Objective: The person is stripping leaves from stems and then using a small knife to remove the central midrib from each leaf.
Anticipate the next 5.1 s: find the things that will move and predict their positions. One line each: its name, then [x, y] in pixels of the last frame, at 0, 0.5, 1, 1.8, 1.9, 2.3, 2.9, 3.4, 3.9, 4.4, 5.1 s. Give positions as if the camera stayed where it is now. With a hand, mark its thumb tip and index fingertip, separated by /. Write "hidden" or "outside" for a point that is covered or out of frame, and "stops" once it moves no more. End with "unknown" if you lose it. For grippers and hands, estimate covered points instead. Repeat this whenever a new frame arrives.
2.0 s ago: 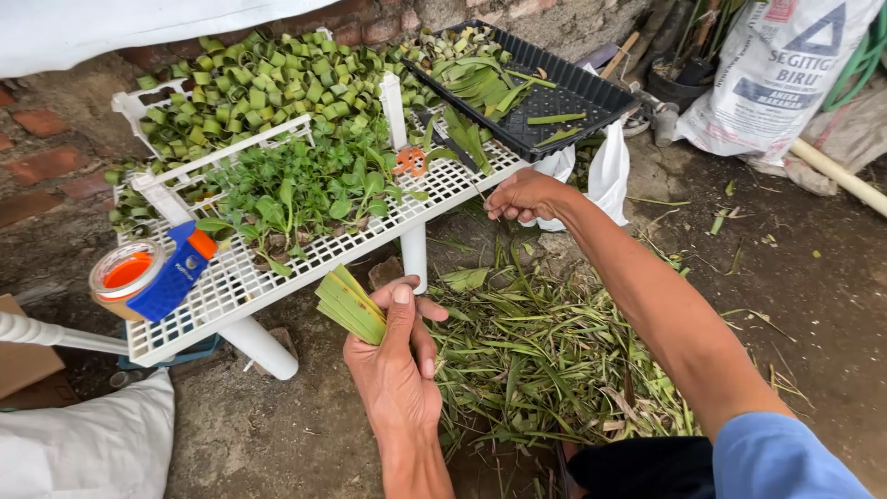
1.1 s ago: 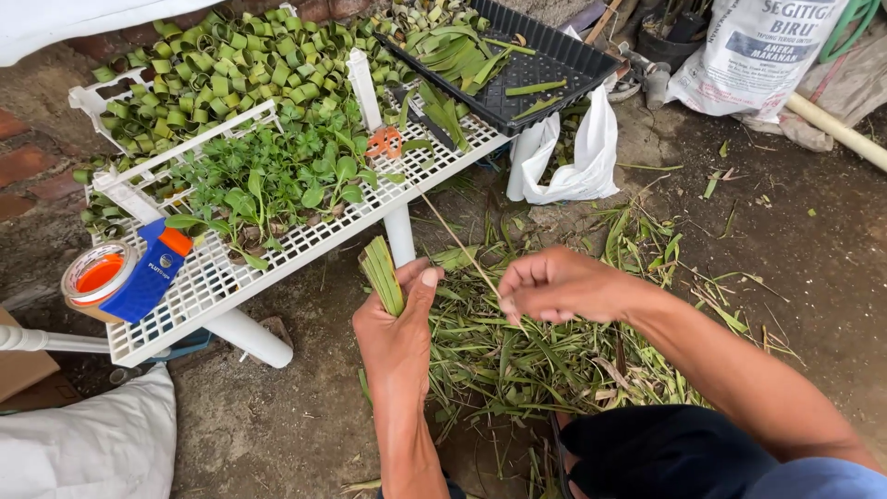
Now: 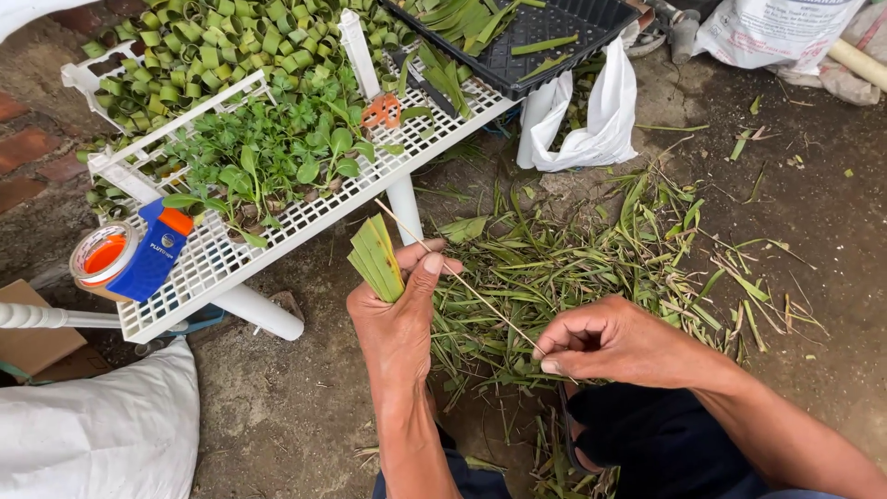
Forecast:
bunch of green leaf strips: [377, 259] [371, 259] [354, 263] [353, 269] [356, 268] [455, 264] [507, 278] [509, 280] [496, 273] [410, 258] [391, 259]
thin tan midrib stick: [467, 286] [460, 278] [448, 276] [449, 272] [451, 273] [515, 320] [546, 351] [548, 355] [542, 349] [493, 294] [483, 287]
left hand: [439, 256]/[438, 240] [431, 257]/[429, 236] [417, 253]/[414, 235] [415, 254]/[417, 241] [421, 254]/[421, 242] [513, 284]/[511, 276] [551, 309]/[549, 299] [555, 312]/[553, 306] [548, 297]/[545, 292] [468, 259]/[463, 249] [450, 245]/[441, 246]
right hand: [546, 369]/[544, 374] [549, 359]/[547, 360] [551, 349]/[539, 346] [556, 322]/[544, 327] [552, 327]/[544, 333] [575, 268]/[542, 242] [570, 260]/[547, 245] [575, 261]/[553, 242] [553, 276]/[537, 266] [546, 354]/[535, 362] [553, 357]/[551, 364]

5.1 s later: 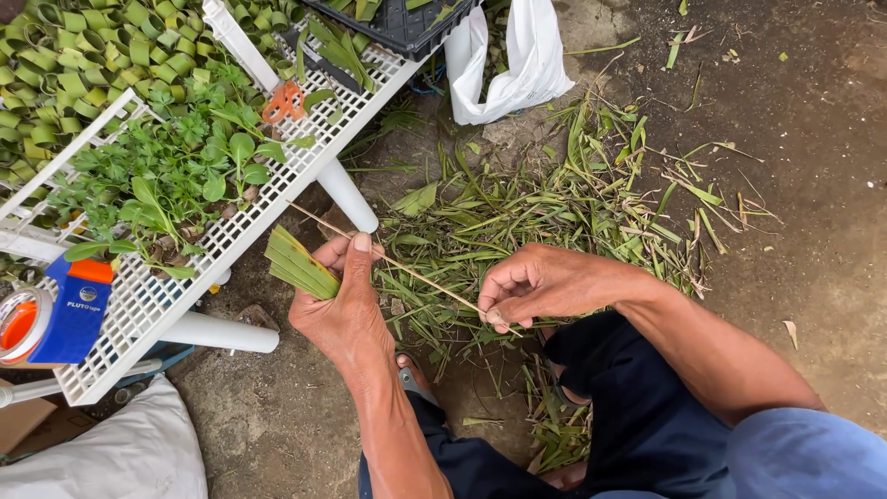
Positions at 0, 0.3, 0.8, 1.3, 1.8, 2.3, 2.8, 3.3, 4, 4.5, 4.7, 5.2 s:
bunch of green leaf strips: [301, 263] [308, 258] [287, 261] [238, 277] [343, 254] [424, 243] [427, 250] [438, 252] [335, 253] [408, 251] [416, 252] [434, 259]
thin tan midrib stick: [406, 269] [407, 272] [369, 118] [285, 224] [414, 275] [480, 294] [474, 260] [480, 268] [387, 238] [451, 256] [461, 258] [474, 265]
left hand: [362, 233]/[353, 237] [364, 237]/[355, 230] [331, 245]/[328, 229] [287, 254]/[261, 233] [405, 251]/[402, 233] [475, 257]/[479, 238] [474, 272]/[481, 256] [479, 276]/[486, 264] [385, 242]/[385, 225] [446, 266]/[458, 260] [454, 267]/[465, 261] [470, 276]/[479, 273]
right hand: [490, 322]/[490, 328] [493, 329]/[488, 337] [407, 153]/[403, 160] [390, 275]/[380, 281] [458, 261]/[431, 246] [472, 239]/[461, 223] [485, 202]/[482, 184] [477, 212]/[463, 189] [466, 318]/[451, 326] [478, 206]/[448, 177] [496, 190]/[481, 185] [494, 185]/[493, 190]

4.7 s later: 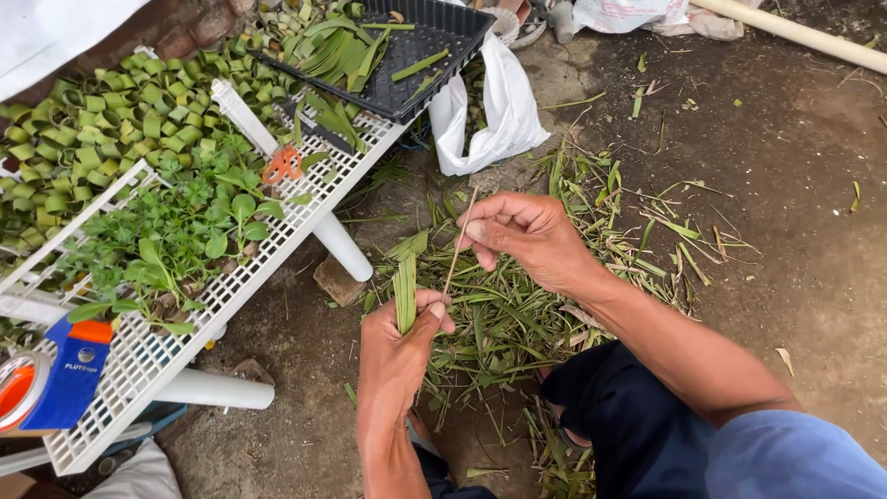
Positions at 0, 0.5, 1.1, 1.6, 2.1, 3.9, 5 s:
bunch of green leaf strips: [405, 292] [423, 297] [431, 298] [358, 253] [282, 155] [291, 174] [291, 174]
thin tan midrib stick: [446, 295] [459, 302] [463, 308] [529, 311] [561, 300] [340, 397] [370, 380]
small black-handled knife: [317, 130] [317, 130] [317, 130] [317, 130] [317, 130] [284, 77] [484, 341]
left hand: [441, 304]/[451, 298] [457, 312]/[465, 310] [463, 312]/[469, 315] [360, 280]/[372, 277] [290, 189]/[287, 186] [349, 412]/[332, 382] [278, 386]/[276, 369]
right hand: [472, 231]/[460, 227] [471, 228]/[472, 232] [467, 230]/[464, 228] [487, 233]/[477, 238] [529, 251]/[520, 258] [318, 121]/[332, 126] [478, 382]/[461, 376]

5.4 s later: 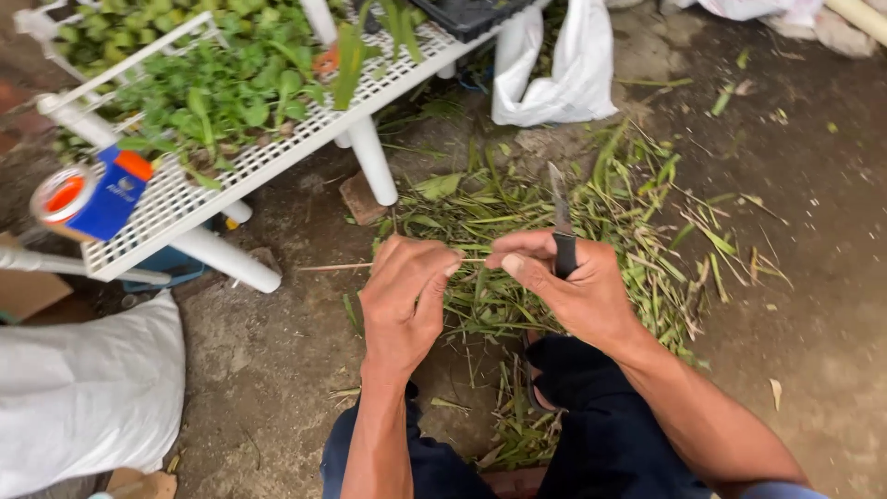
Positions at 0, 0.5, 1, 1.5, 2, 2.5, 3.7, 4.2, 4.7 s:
thin tan midrib stick: [416, 263] [404, 249] [422, 239] [402, 252] [437, 251] [459, 256] stops
small black-handled knife: [564, 231] [598, 230] [618, 222] [578, 242] [559, 257] [543, 281] [545, 314] [552, 299] [552, 294]
left hand: [443, 263]/[463, 258] [479, 251]/[480, 233] [445, 236]/[448, 227] [513, 267]/[523, 266] [515, 271]/[527, 271] [523, 275]/[528, 277] [524, 295]/[529, 298] [524, 288]/[530, 289] [525, 283]/[529, 286]
right hand: [510, 264]/[493, 246] [540, 255]/[535, 254] [556, 242]/[554, 243] [528, 267]/[526, 265] [574, 273]/[541, 271] [554, 291]/[537, 278] [551, 318]/[549, 288] [549, 303]/[540, 288] [548, 297]/[537, 284]

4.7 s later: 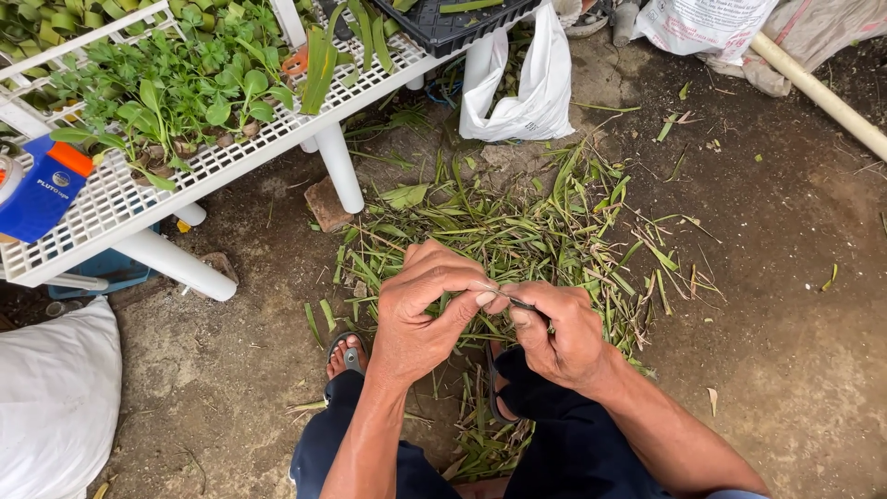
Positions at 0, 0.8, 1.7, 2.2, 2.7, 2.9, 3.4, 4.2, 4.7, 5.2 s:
thin tan midrib stick: [427, 259] [417, 259] [410, 259] [410, 260] [417, 259] [420, 261] [439, 269] [448, 270] [455, 275] [461, 270]
left hand: [490, 289]/[494, 292] [484, 286]/[488, 292] [477, 286]/[480, 292] [481, 286]/[483, 292] [471, 284]/[475, 282] [472, 284]/[477, 287] [468, 283]/[470, 275] [469, 277]/[474, 283] [475, 278]/[479, 284] [467, 279]/[470, 280]

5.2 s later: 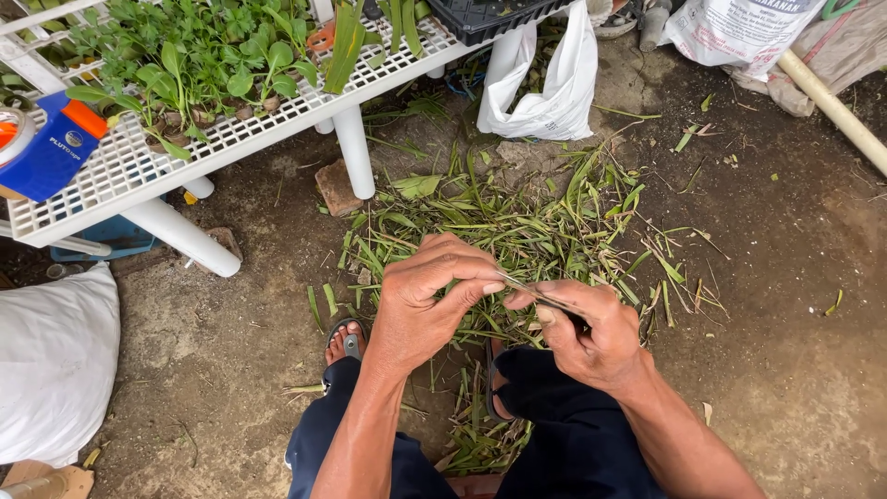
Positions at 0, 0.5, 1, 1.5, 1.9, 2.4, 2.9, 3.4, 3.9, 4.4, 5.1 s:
thin tan midrib stick: [492, 272] [506, 276] [505, 286] [500, 290] [506, 289] [513, 290] [522, 283] [519, 288] [524, 290] [535, 301] [536, 307]
small black-handled knife: [541, 297] [553, 297] [543, 304] [534, 304] [528, 297] [523, 296] [534, 291] [541, 293] [533, 296] [523, 297] [523, 304]
left hand: [498, 281]/[502, 283] [507, 285]/[509, 289] [507, 286]/[510, 290] [501, 286]/[506, 291] [506, 282]/[512, 286] [511, 284]/[511, 291] [524, 284]/[518, 288] [506, 284]/[507, 284] [500, 282]/[503, 285] [513, 287]/[512, 296] [509, 297]/[508, 303]
right hand: [541, 300]/[538, 283] [545, 303]/[547, 276] [534, 309]/[533, 288] [532, 310]/[523, 290] [527, 300]/[520, 282] [519, 306]/[521, 279] [523, 300]/[522, 275] [540, 308]/[532, 293] [527, 299]/[520, 279] [515, 304]/[513, 283] [514, 305]/[503, 292]

